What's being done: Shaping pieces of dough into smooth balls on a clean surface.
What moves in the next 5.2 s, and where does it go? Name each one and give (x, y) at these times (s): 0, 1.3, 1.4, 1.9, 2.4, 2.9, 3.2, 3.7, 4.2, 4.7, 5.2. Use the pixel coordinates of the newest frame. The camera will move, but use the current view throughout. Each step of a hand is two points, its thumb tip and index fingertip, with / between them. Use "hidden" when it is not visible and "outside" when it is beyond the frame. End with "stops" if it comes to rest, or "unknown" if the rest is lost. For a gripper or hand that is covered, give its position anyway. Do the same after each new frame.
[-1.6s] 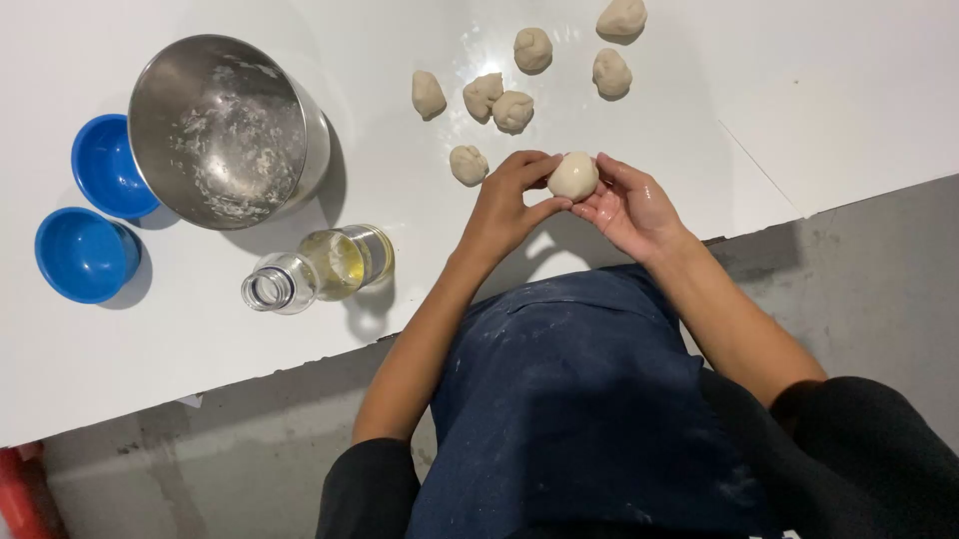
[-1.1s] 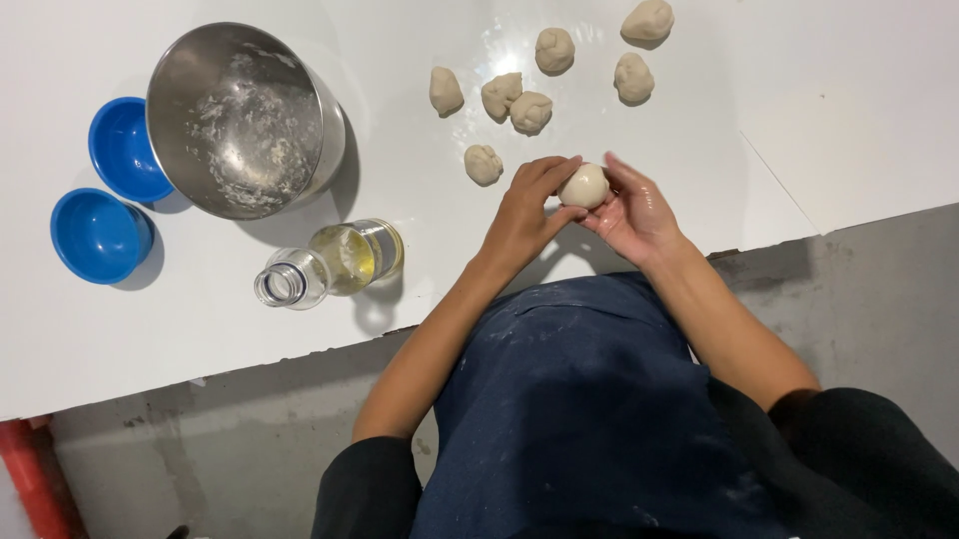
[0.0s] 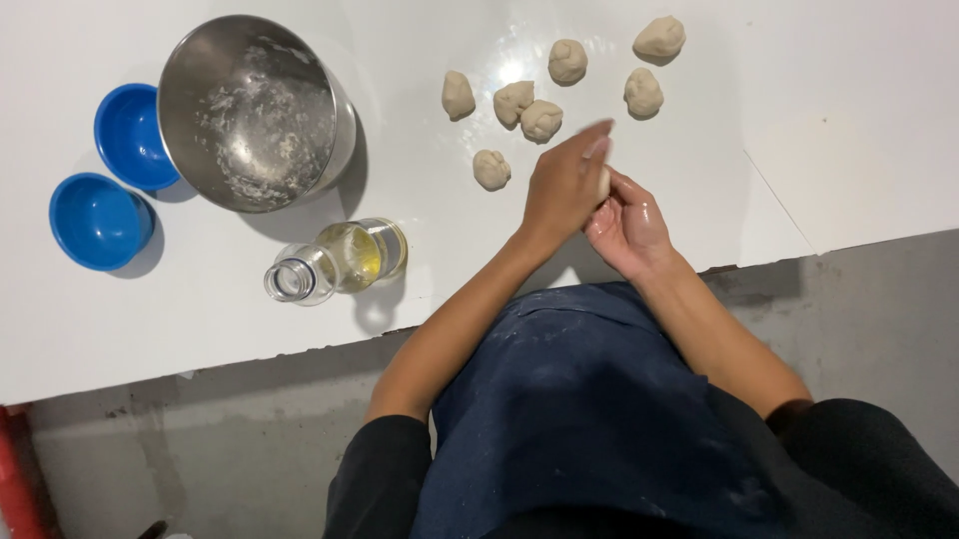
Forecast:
pale dough ball: (601, 184) (600, 205) (590, 208) (578, 187) (560, 191) (554, 194) (550, 195) (544, 198) (552, 192) (560, 187) hidden
left hand: (607, 144)/(612, 125) (599, 242)/(609, 172) (589, 242)/(604, 176) (580, 209)/(579, 163) (527, 209)/(523, 187) (493, 224)/(486, 207) (480, 230)/(476, 216) (506, 222)/(506, 213) (495, 219)/(495, 210) (483, 222)/(484, 215) (483, 223)/(483, 216)
right hand: (611, 170)/(586, 163) (610, 148)/(554, 131) (618, 142)/(541, 145) (592, 176)/(575, 177) (566, 190)/(562, 166) (515, 194)/(516, 148) (521, 192)/(513, 150) (556, 154)/(544, 132) (542, 175)/(540, 142) (557, 194)/(548, 168) (547, 175)/(543, 144)

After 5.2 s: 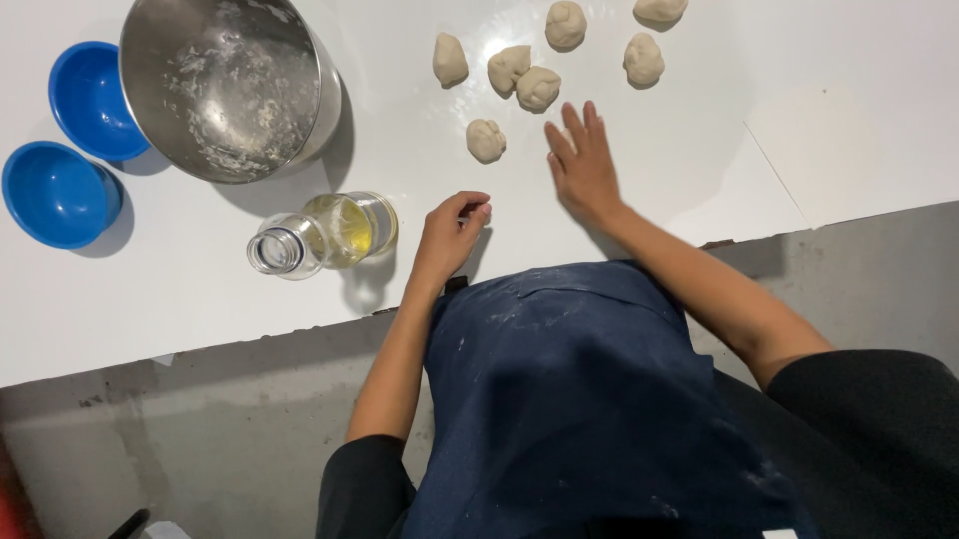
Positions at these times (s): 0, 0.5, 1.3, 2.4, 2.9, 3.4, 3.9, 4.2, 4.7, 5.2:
right hand: (552, 157)/(548, 124) (554, 184)/(542, 166) (566, 159)/(569, 137) (581, 154)/(580, 131) (563, 159)/(559, 141) (577, 183)/(572, 169) (558, 167)/(561, 145) (579, 181)/(565, 155) (566, 166)/(575, 143) (575, 185)/(568, 154)

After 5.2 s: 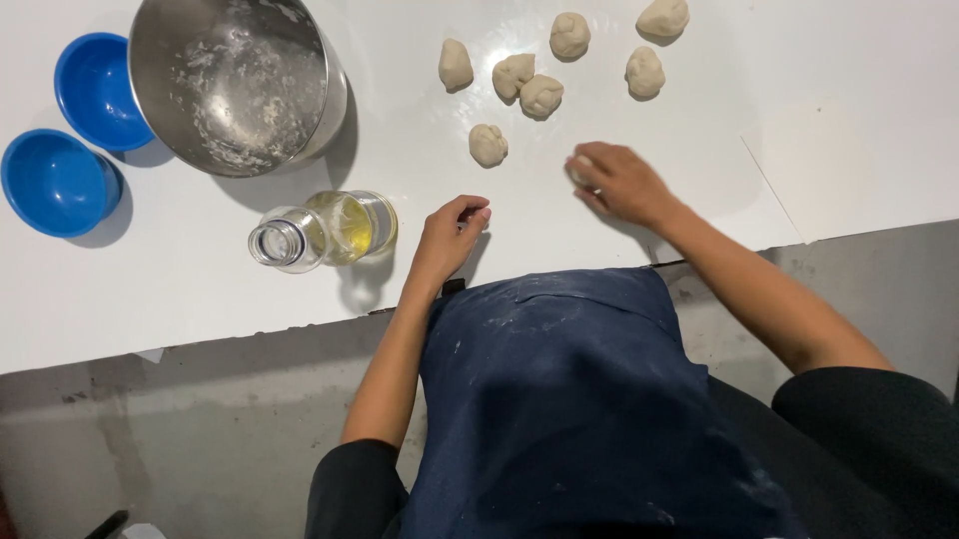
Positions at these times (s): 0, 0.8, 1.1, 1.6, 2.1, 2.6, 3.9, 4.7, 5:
pale dough ball: (581, 172) (596, 167) (587, 178) (587, 179) (585, 177) (587, 179) (581, 152) (556, 148) (411, 76)
left hand: (487, 211)/(486, 204) (568, 164)/(580, 150) (568, 162)/(585, 157) (580, 204)/(594, 157) (571, 211)/(573, 157) (575, 206)/(578, 159) (567, 149)/(584, 130) (535, 140)/(555, 121) (456, 90)/(402, 39)
right hand: (576, 192)/(570, 162) (638, 158)/(624, 135) (610, 156)/(595, 138) (611, 182)/(599, 168) (625, 163)/(611, 151) (635, 177)/(624, 160) (625, 153)/(595, 147) (632, 154)/(640, 111) (580, 211)/(575, 190)

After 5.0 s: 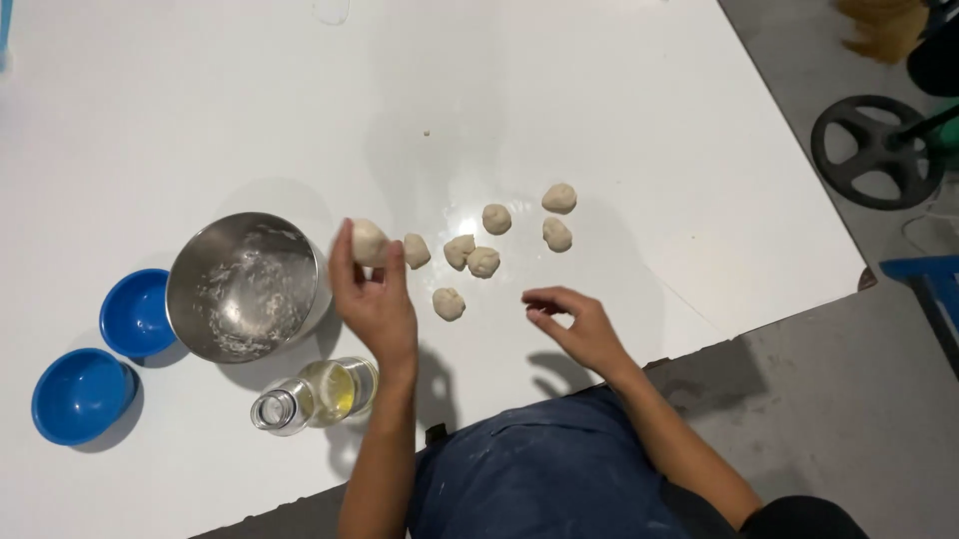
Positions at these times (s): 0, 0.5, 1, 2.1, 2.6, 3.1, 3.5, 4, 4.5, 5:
pale dough ball: (364, 243) (386, 195) (417, 189) (488, 251) (460, 211) (461, 207) (459, 211) (465, 218) stops
pale dough ball: (448, 304) (448, 304) (448, 304) (448, 304) (448, 304) (448, 304) (448, 304) (448, 304) (433, 361) (448, 369)
left hand: (399, 245)/(355, 220) (423, 194)/(373, 170) (448, 197)/(402, 151) (501, 268)/(492, 228) (470, 219)/(459, 195) (464, 225)/(450, 192) (464, 227)/(444, 189) (414, 285)/(399, 270) (486, 354)/(464, 309) (477, 347)/(468, 321)
right hand: (530, 315)/(524, 297) (520, 331)/(514, 313) (525, 302)/(512, 293) (503, 233)/(486, 244) (489, 191)/(480, 191) (478, 212)/(465, 192) (473, 221)/(464, 197) (556, 259)/(558, 241) (507, 360)/(508, 340) (520, 378)/(521, 359)

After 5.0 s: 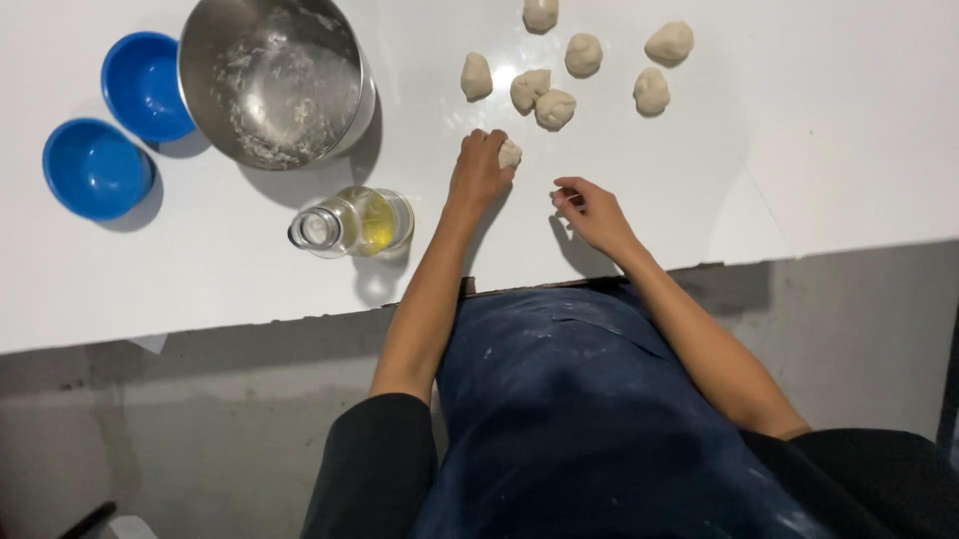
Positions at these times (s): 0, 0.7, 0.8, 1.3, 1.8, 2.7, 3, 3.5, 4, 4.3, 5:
pale dough ball: (508, 154) hidden hidden hidden (546, 187) hidden hidden hidden hidden hidden hidden
left hand: (508, 170)/(504, 138) (504, 192)/(505, 191) (492, 210)/(491, 207) (484, 238)/(489, 237) (519, 207)/(509, 183) (469, 221)/(461, 208) (472, 226)/(469, 215) (465, 243)/(464, 233) (480, 228)/(479, 217) (496, 220)/(495, 210) (498, 212)/(498, 205)
right hand: (556, 202)/(556, 186) (526, 186)/(521, 159) (522, 189)/(518, 161) (517, 191)/(510, 154) (578, 145)/(561, 128) (532, 211)/(516, 186) (517, 215)/(502, 189) (518, 215)/(515, 183) (543, 200)/(544, 176) (543, 216)/(540, 184) (549, 194)/(554, 165)

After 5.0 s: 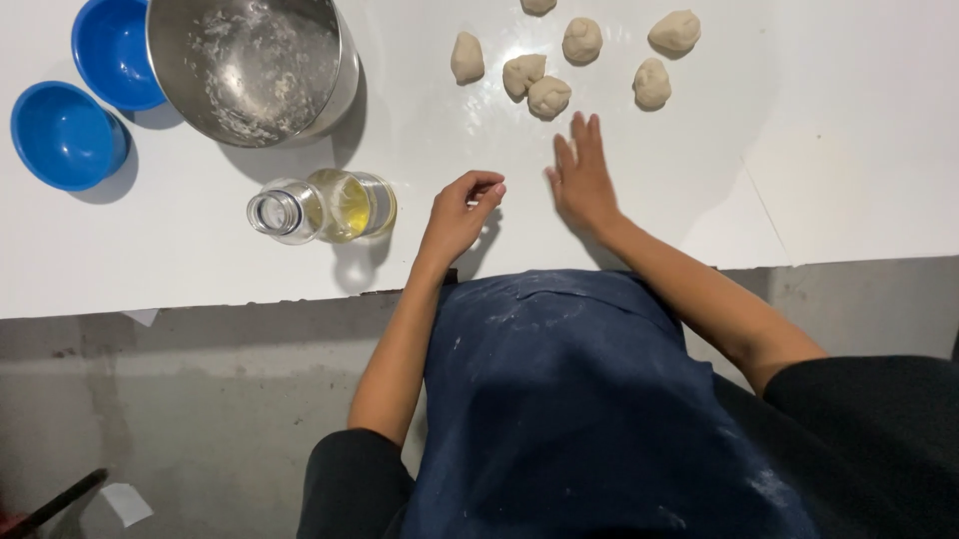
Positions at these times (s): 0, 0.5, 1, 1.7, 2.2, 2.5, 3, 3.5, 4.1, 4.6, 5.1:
right hand: (553, 173)/(560, 143) (549, 202)/(543, 171) (545, 179)/(554, 146) (559, 202)/(553, 166) (550, 173)/(558, 139) (556, 173)/(555, 146) (567, 208)/(556, 187) (564, 183)/(556, 164) (588, 205)/(600, 141) (562, 199)/(562, 181) (565, 204)/(553, 174)

